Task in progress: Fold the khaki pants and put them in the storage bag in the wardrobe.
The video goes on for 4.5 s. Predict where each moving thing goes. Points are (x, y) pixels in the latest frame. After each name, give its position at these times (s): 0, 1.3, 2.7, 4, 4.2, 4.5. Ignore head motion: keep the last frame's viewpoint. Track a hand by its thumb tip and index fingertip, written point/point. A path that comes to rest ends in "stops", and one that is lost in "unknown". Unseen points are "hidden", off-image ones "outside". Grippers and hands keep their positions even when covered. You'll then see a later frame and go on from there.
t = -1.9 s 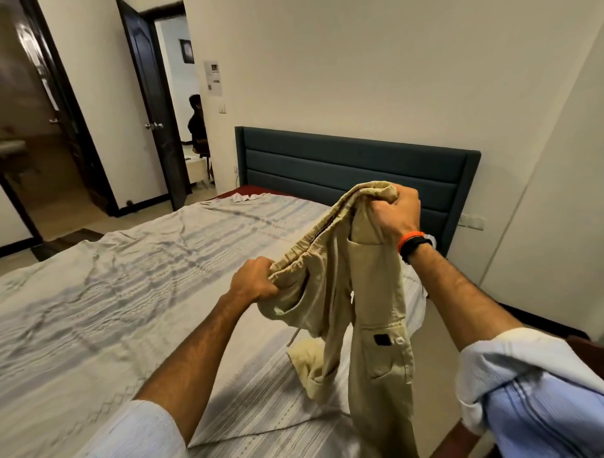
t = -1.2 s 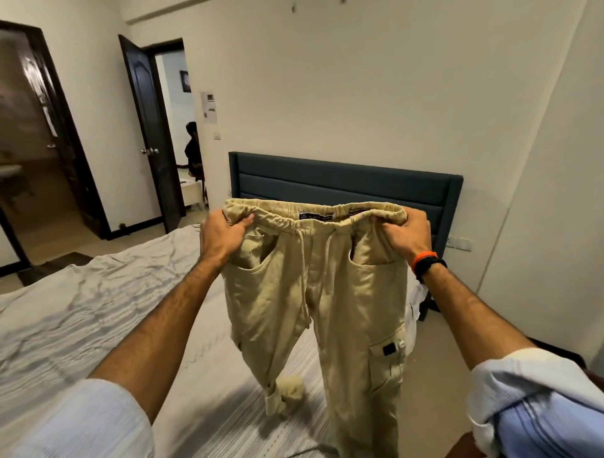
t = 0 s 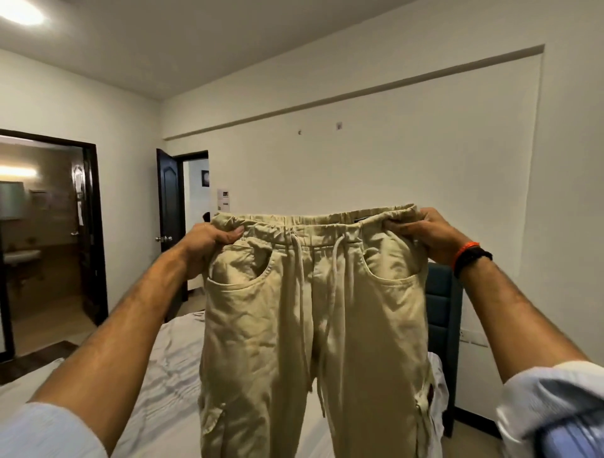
khaki cargo pants: (316, 316) (315, 344) (302, 347) (262, 266) (262, 349) outside
left hand: (245, 237)/(246, 239) (278, 248)/(259, 247) (269, 233)/(258, 244) (231, 259)/(237, 244) (230, 362)/(234, 345) outside
right hand: (384, 227)/(381, 223) (324, 244)/(321, 237) (337, 224)/(333, 235) (288, 247)/(287, 244) (293, 341)/(291, 335) outside

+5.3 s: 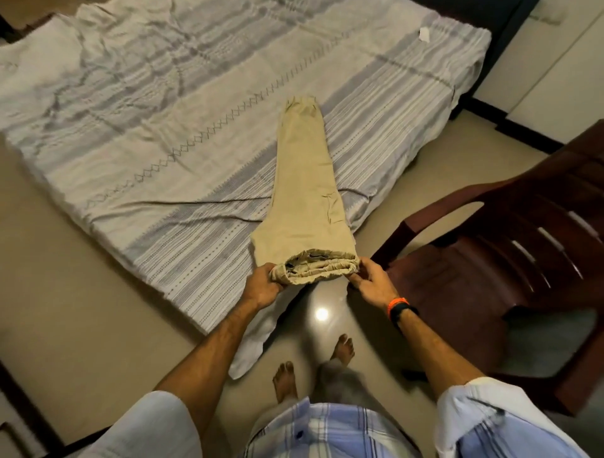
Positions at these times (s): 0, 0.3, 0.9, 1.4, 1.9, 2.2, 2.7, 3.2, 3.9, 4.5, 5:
khaki cargo pants: (305, 203) (306, 211) (308, 179) (303, 167) (300, 172) (300, 174) (300, 182) (301, 184) (301, 189) (311, 188) (314, 189)
left hand: (284, 284)/(282, 272) (285, 300)/(282, 287) (288, 221)/(274, 217) (283, 184)/(280, 186) (281, 198)/(267, 200) (276, 212)/(266, 218) (271, 228)/(262, 234) (282, 230)/(275, 203) (277, 238)/(283, 224) (283, 218)/(280, 216) (277, 181)/(271, 188)
right hand: (346, 273)/(347, 264) (347, 289)/(346, 281) (339, 212)/(342, 208) (332, 185)/(333, 182) (320, 194)/(329, 196) (324, 201)/(331, 202) (325, 216)/(332, 216) (317, 228)/(321, 207) (335, 237)/(328, 224) (345, 224)/(345, 212) (354, 184)/(351, 173)

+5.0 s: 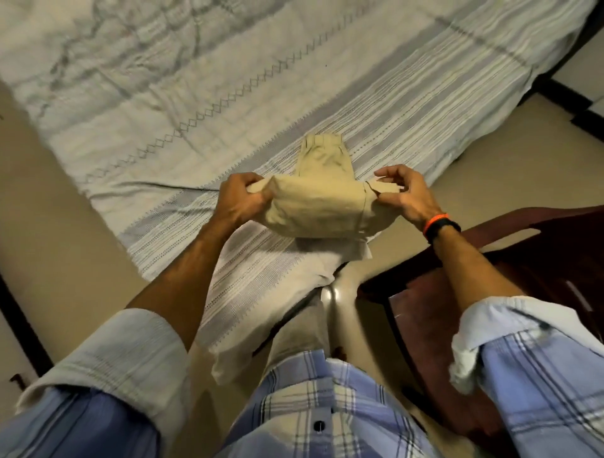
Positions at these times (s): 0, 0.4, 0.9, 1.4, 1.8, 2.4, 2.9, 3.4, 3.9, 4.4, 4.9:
khaki cargo pants: (323, 196) (321, 169) (324, 153) (323, 164) (321, 169) (320, 165) (319, 148) (312, 85) (312, 175) (311, 172) (312, 184)
left hand: (277, 182)/(270, 188) (287, 153)/(278, 151) (288, 130)/(280, 135) (300, 181)/(296, 187) (303, 173)/(296, 181) (310, 170)/(303, 179) (302, 150)/(301, 156) (299, 113)/(291, 109) (289, 181)/(278, 189) (311, 173)/(297, 156) (311, 186)/(297, 167)
right hand: (374, 198)/(373, 178) (363, 132)/(377, 143) (353, 127)/(364, 130) (349, 176)/(352, 177) (341, 172)/(349, 180) (340, 159)/(339, 167) (342, 147)/(340, 146) (337, 112)/(343, 109) (345, 177)/(351, 185) (316, 174)/(326, 155) (315, 188)/(326, 168)

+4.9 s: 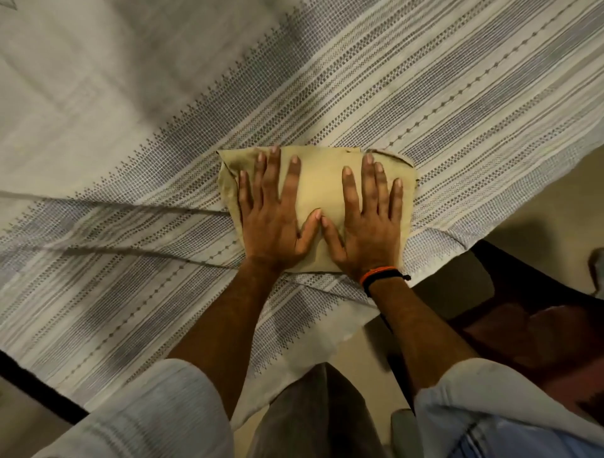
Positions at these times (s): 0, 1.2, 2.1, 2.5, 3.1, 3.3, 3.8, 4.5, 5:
khaki cargo pants: (318, 203) (327, 249) outside outside hidden hidden hidden hidden hidden
left hand: (316, 208)/(288, 158) (338, 224)/(300, 214) outside outside unknown
right hand: (324, 212)/(351, 168) (357, 239)/(373, 234) outside unknown

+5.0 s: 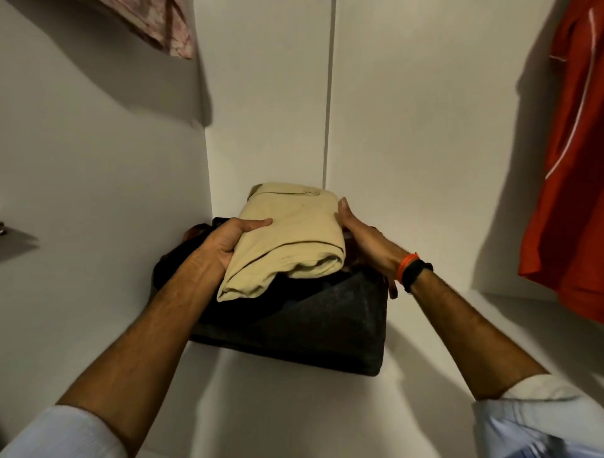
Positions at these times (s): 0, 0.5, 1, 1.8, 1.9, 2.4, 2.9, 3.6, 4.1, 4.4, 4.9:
khaki cargo pants: (288, 241) (294, 262) (315, 267) (326, 276) (325, 280) (287, 283) (287, 283) (287, 283) (287, 283) (287, 283) hidden
dark fabric storage bag: (278, 316) (278, 316) (278, 316) (278, 316) (278, 316) (272, 300) (256, 309) (256, 303) (251, 294) (246, 301) (273, 338)
left hand: (276, 228)/(275, 234) (284, 253)/(280, 254) (313, 272)/(307, 272) (340, 292)/(325, 273) (339, 292)/(325, 274) (272, 294)/(269, 300) (200, 335)/(196, 322) (142, 275)/(156, 264) (153, 273)/(168, 254) (165, 291)/(167, 246) outside
right hand: (337, 203)/(317, 230) (357, 313)/(357, 303) (351, 312)/(355, 302) (350, 316)/(348, 303) (351, 315)/(348, 302) (338, 323)/(337, 303) (318, 326)/(321, 318) (367, 291)/(357, 274) (357, 300)/(348, 270) (318, 299)/(324, 267) outside/(217, 447)

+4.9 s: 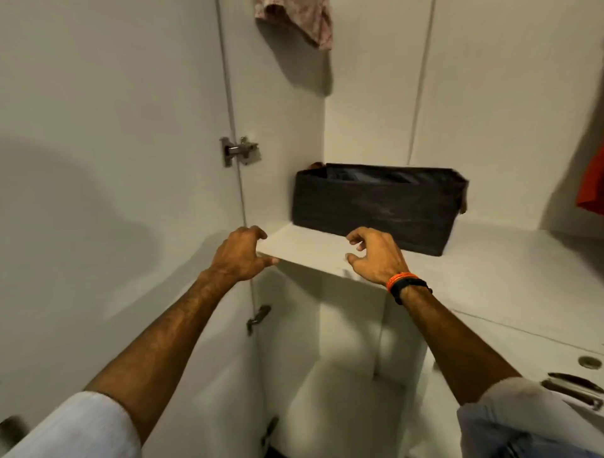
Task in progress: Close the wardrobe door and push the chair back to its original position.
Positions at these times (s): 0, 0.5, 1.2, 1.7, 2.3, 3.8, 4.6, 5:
wardrobe door with black handle: (113, 208) (113, 208) (111, 250) (233, 287) (306, 237) (385, 343) stops
left hand: (277, 261)/(262, 237) (75, 340)/(54, 319) outside (125, 349)/(86, 331) (419, 262)/(409, 252) outside unknown
right hand: (345, 256)/(347, 239) (148, 351)/(149, 325) outside outside (404, 357)/(419, 347) outside unknown

